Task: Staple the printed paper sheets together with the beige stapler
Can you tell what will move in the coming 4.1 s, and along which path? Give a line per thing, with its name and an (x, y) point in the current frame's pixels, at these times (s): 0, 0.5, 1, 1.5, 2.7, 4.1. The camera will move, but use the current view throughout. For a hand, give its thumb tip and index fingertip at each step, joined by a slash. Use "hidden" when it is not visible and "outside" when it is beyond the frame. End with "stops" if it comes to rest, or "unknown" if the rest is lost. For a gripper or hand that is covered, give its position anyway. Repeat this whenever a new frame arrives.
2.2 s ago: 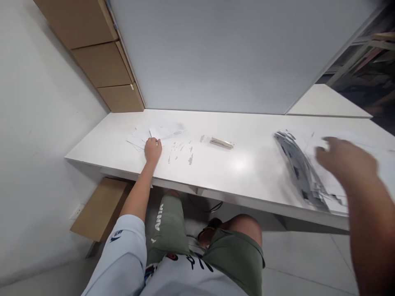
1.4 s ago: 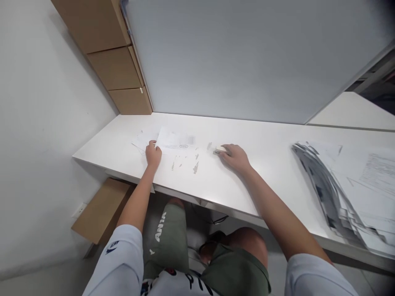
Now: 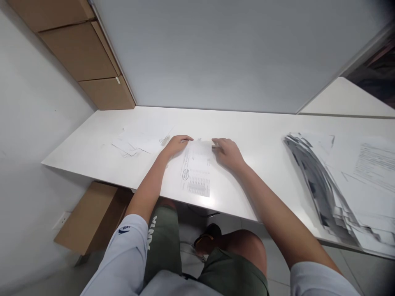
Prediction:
beige stapler: (218, 146) (207, 146) (207, 146) (213, 145) (211, 146) (207, 145)
left hand: (186, 142)/(194, 141) (181, 138)/(188, 138) (183, 141)/(190, 140) (180, 139)/(186, 137) (184, 138)/(187, 138) (186, 139)/(189, 140)

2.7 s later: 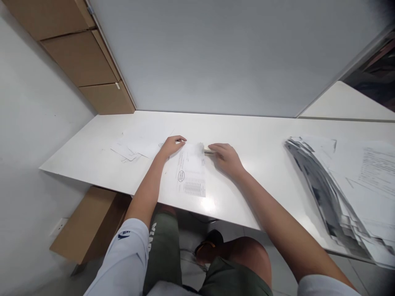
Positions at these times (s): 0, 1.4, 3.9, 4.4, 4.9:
printed sheets with oval stamp: (191, 169) (195, 172) hidden outside outside
plain white sheets: hidden hidden (147, 154) (149, 154) (172, 157)
left hand: (184, 143)/(187, 143) (186, 144)/(189, 145) (162, 160)/(151, 156) (168, 166)/(164, 153) (165, 167)/(169, 162)

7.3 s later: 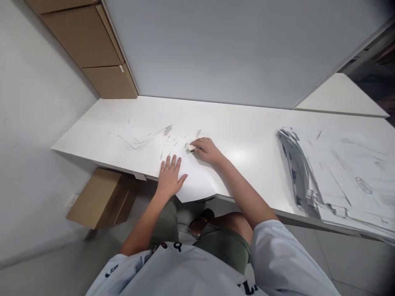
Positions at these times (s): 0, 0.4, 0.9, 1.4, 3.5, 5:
plain white sheets: hidden hidden (190, 180) (163, 181) (351, 180) (351, 180)
hole-punched printed sheets: (145, 130) (145, 130) (145, 130) (145, 130) (146, 146) (177, 175)
right hand: (194, 148)/(189, 146) (193, 150)/(187, 149) (191, 150)/(186, 150) (194, 150)/(188, 142) (309, 170)/(330, 158) (197, 154)/(193, 146)

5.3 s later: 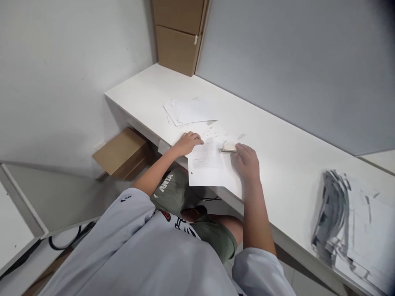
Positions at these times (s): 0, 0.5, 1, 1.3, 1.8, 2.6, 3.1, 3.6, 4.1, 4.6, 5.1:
left hand: (194, 142)/(202, 144) (201, 143)/(204, 138) (199, 142)/(202, 144) (197, 141)/(202, 142) (197, 141)/(203, 141) (200, 144)/(203, 141) (191, 138)/(193, 142) stops
right hand: (237, 154)/(234, 145) (238, 152)/(236, 146) (238, 153)/(237, 146) (240, 152)/(236, 144) (237, 152)/(234, 144) (239, 152)/(236, 143) (220, 154)/(218, 146) (220, 155)/(217, 147) (220, 155)/(218, 147) (220, 155)/(217, 147) (220, 155)/(221, 144)

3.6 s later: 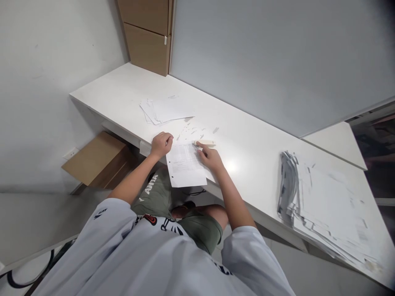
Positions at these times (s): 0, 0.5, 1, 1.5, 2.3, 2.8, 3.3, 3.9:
hole-punched printed sheets: (186, 164) (186, 165) (186, 165) (186, 165) (239, 169) (315, 203) (325, 200) (324, 196)
left hand: (171, 138)/(173, 142) (170, 137)/(172, 141) (170, 137)/(172, 140) (170, 137)/(172, 140) (170, 133)/(172, 136) (170, 132)/(173, 135) (169, 133)/(172, 135) (162, 132)/(162, 127)
right hand: (199, 150)/(197, 143) (199, 150)/(197, 143) (200, 151)/(196, 144) (200, 151)/(200, 140) (255, 181)/(251, 173) (321, 203)/(317, 199) (316, 197)/(309, 195) (163, 123)/(169, 114)

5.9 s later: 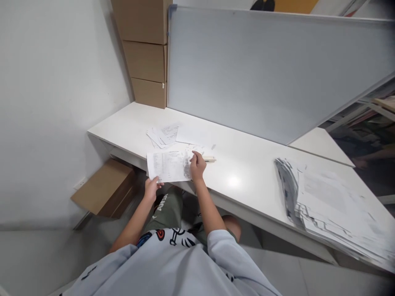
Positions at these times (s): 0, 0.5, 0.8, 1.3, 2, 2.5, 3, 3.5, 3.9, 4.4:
beige stapler: (209, 159) (204, 158) (201, 158) (203, 159) (209, 160) (208, 161) (208, 166) stops
printed form sheets with handwriting: (169, 166) (171, 170) (172, 169) (170, 169) (181, 178) (204, 192) (216, 198) stops
left hand: (160, 176)/(159, 175) (160, 179)/(160, 177) (157, 178)/(159, 177) (152, 176)/(156, 176) (161, 181)/(164, 182) (185, 189)/(183, 192) (195, 195)/(191, 198) (196, 195)/(193, 198) (197, 197)/(192, 201) (200, 196)/(194, 200)
right hand: (195, 156)/(191, 152) (206, 155)/(208, 152) (196, 161)/(202, 155) (199, 161)/(203, 159) (206, 160)/(211, 159) (204, 164)/(207, 160) (201, 172)/(205, 165) (204, 172)/(205, 167) (202, 172)/(205, 167) (202, 173)/(203, 170)

